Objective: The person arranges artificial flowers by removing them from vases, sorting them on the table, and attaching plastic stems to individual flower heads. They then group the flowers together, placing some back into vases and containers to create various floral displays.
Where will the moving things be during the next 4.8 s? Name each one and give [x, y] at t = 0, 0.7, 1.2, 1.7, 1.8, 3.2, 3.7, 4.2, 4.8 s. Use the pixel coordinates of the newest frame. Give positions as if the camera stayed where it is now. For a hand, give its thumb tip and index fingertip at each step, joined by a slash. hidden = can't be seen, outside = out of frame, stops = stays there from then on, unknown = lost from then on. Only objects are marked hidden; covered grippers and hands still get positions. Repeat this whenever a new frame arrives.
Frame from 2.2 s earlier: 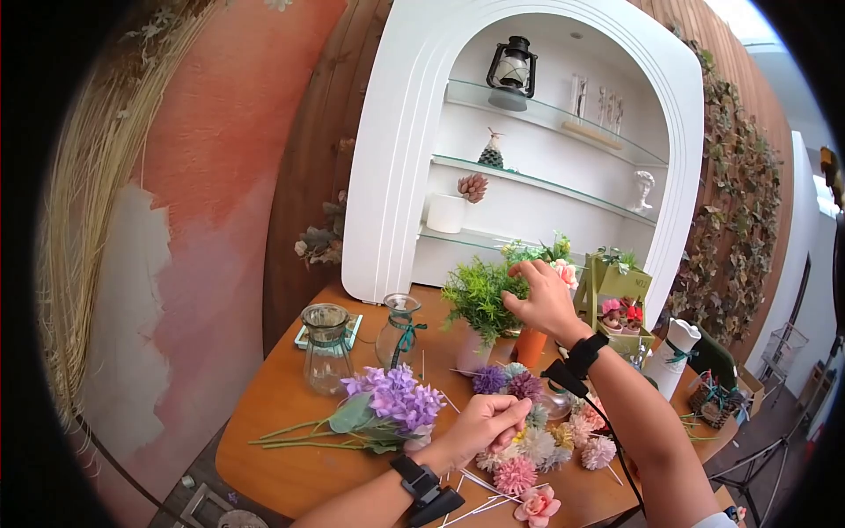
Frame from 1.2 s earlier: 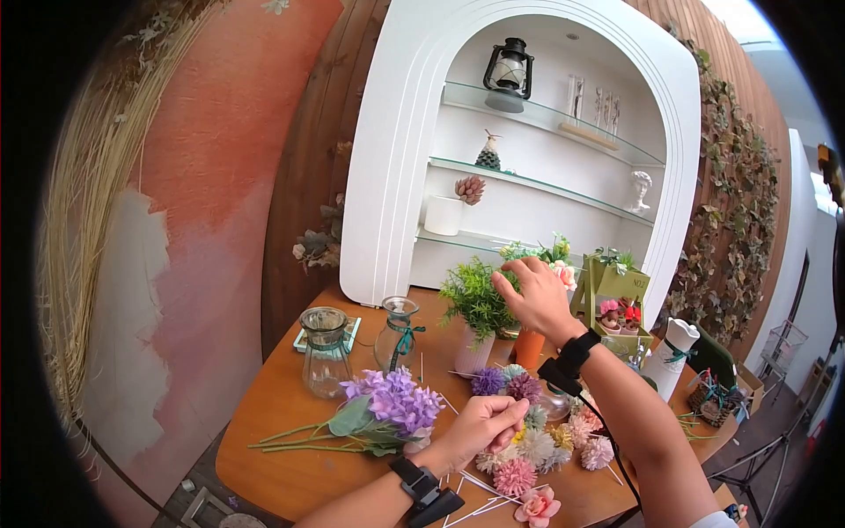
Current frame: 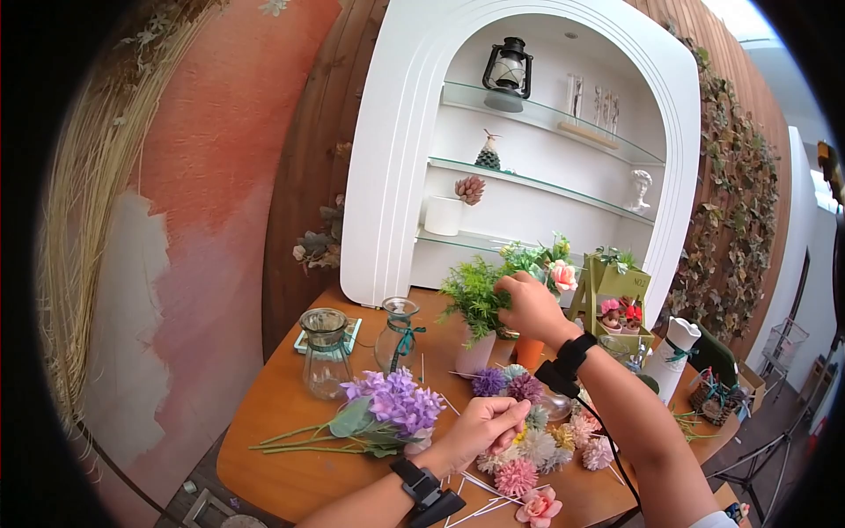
bushy green foliage bunch: [477, 294] [494, 275] [706, 244] [730, 246] [735, 245] [735, 247] [730, 245] stops
pale green bouquet with pink roses: [544, 263] [544, 263] [544, 263] [567, 281] [557, 270] [517, 223] [515, 241] [484, 253] [484, 274]
left hand: [526, 404]/[518, 430] [520, 399]/[513, 425] [535, 389]/[528, 404] [566, 291]/[578, 269] [561, 293]/[570, 275] [512, 221]/[517, 218] [500, 224]/[509, 223] [473, 196]/[480, 194] [479, 203]/[470, 194]
right hand: [500, 312]/[500, 289] [530, 294]/[525, 269] [703, 286]/[719, 271] [726, 287]/[743, 275] [729, 287]/[745, 276] [727, 288]/[746, 278] [723, 286]/[742, 276] stops

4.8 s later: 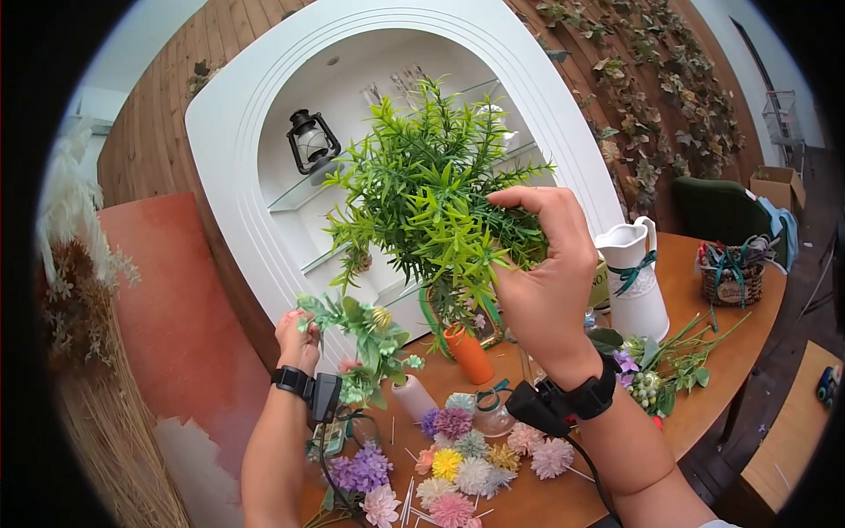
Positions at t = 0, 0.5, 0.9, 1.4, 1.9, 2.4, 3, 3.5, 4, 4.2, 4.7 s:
bushy green foliage bunch: [433, 195] [435, 197] [438, 193] [440, 193] [435, 197] [432, 203] [422, 254] [424, 285] [377, 292] [401, 290] [411, 322]
pale green bouquet with pink roses: [360, 348] [360, 373] [350, 392] [337, 425] [361, 409] [396, 333] [372, 339] [349, 354] stops
left hand: [309, 309]/[296, 311] [323, 312]/[306, 308] [321, 325]/[306, 315] [329, 355]/[312, 347] [336, 350]/[324, 344] [360, 335]/[356, 331] [328, 355]/[315, 342] [376, 461]/[385, 474] [385, 459]/[396, 471] [388, 461]/[401, 472] [390, 463]/[403, 473]
right hand: [497, 238]/[502, 201] [498, 239]/[504, 202] [499, 239]/[505, 201] [501, 236]/[506, 199] [496, 240]/[501, 203] [496, 241]/[498, 205] [482, 272]/[474, 247] [465, 280]/[459, 262] [423, 280]/[413, 265] [448, 279]/[438, 264] [444, 316]/[442, 289]

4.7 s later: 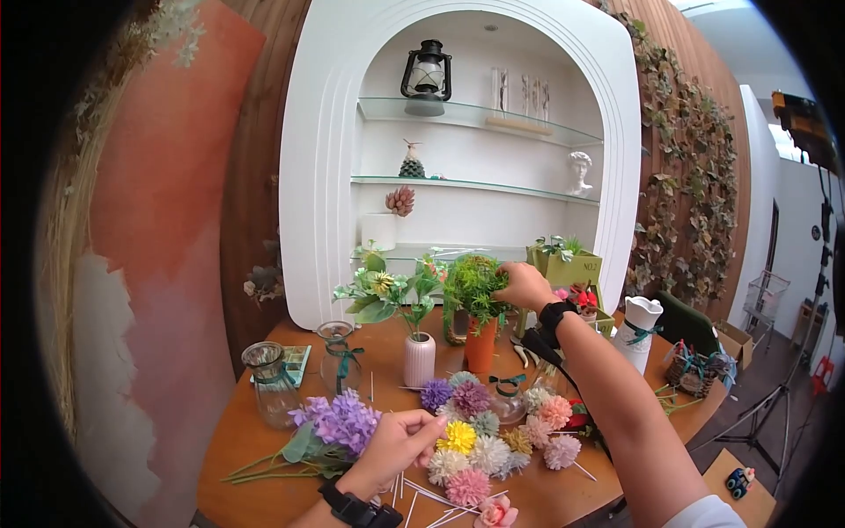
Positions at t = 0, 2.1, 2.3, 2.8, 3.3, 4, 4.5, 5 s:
bushy green foliage bunch: [477, 286] [486, 284] [517, 248] [650, 256] [644, 286] [655, 287] stops
right hand: [497, 296]/[501, 273] [513, 285]/[507, 279] [552, 253]/[542, 243] [675, 259]/[668, 248] [655, 299]/[655, 274] [610, 275]/[608, 268] [498, 407]/[529, 396] [526, 403]/[539, 393]

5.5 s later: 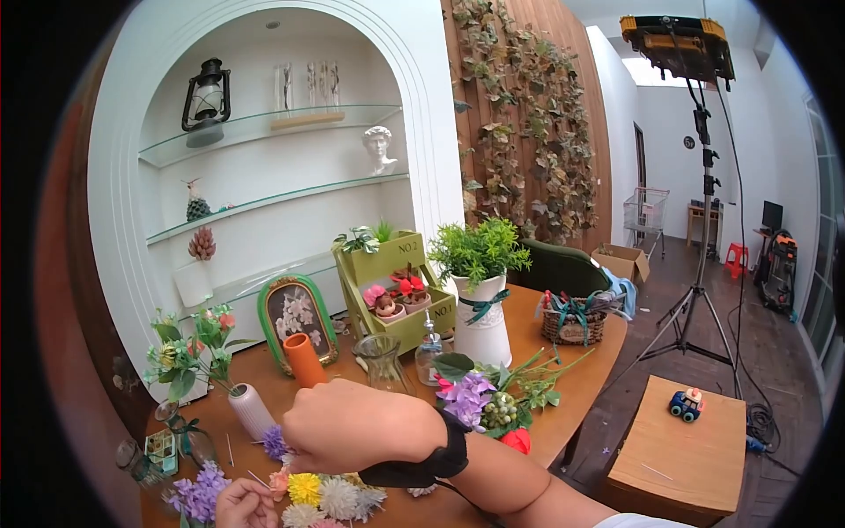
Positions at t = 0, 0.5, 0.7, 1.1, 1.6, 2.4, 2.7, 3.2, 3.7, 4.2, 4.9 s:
right hand: [304, 460]/[321, 442] [302, 461]/[321, 443] [303, 461]/[320, 444] [303, 461]/[318, 441] [294, 470]/[313, 444] outside outside outside outside outside outside

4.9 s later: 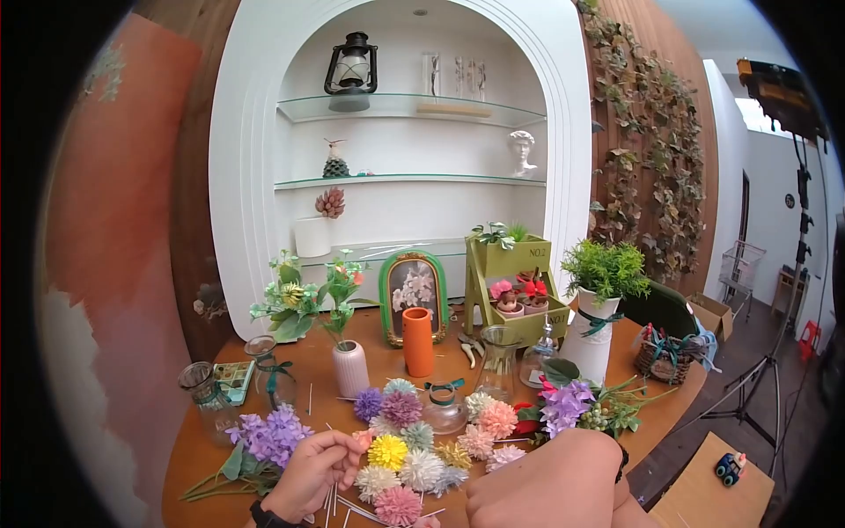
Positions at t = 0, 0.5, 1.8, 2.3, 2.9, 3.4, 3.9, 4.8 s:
long-stemmed red rose: [591, 453] [591, 453] [591, 453] [583, 458] [564, 412] [535, 317] [489, 318] [288, 205]
white rose spray: [618, 409] [618, 409] [612, 417] [607, 415] [595, 391] [583, 332] [567, 304] [354, 270]
left hand: [347, 447]/[357, 449] [342, 447]/[350, 448] [348, 449]/[358, 453] [348, 450]/[358, 453] [349, 452]/[361, 454] [349, 451]/[359, 453] [350, 452]/[360, 454] [367, 456]/[383, 441]
right hand: outside outside [636, 413]/[625, 401] [639, 405]/[631, 393] [643, 385]/[642, 376] [644, 360]/[646, 360] [629, 344]/[633, 339] [413, 391]/[400, 393]

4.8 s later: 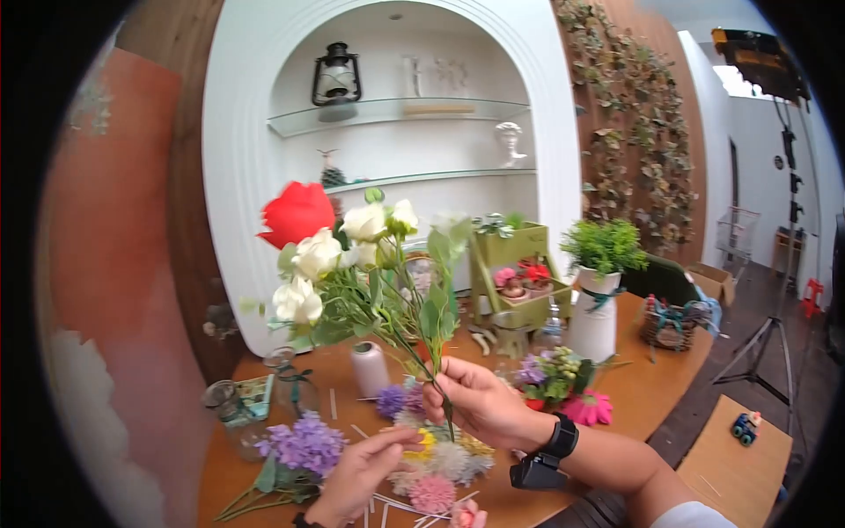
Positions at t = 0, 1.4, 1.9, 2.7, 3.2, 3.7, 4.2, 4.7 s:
long-stemmed red rose: [298, 216] [290, 436] [294, 397] [272, 325] [377, 117] [419, 271] [399, 373] [398, 373]
white rose spray: [370, 271] [342, 380] [352, 378] [338, 377] [317, 373] [296, 376] [290, 382] [293, 356]
left hand: [400, 447]/[412, 431] [369, 433]/[381, 430] [377, 433]/[388, 435] [356, 427]/[381, 424] [339, 418]/[365, 416] [302, 421]/[325, 418] [318, 415]/[353, 409] [387, 449]/[353, 390]
right hand: [439, 377]/[426, 381] [474, 411]/[416, 411] [452, 448]/[419, 448] [439, 469]/[405, 453] [453, 409]/[434, 386] [435, 429]/[424, 448] [418, 465]/[401, 454] [420, 451]/[411, 450]

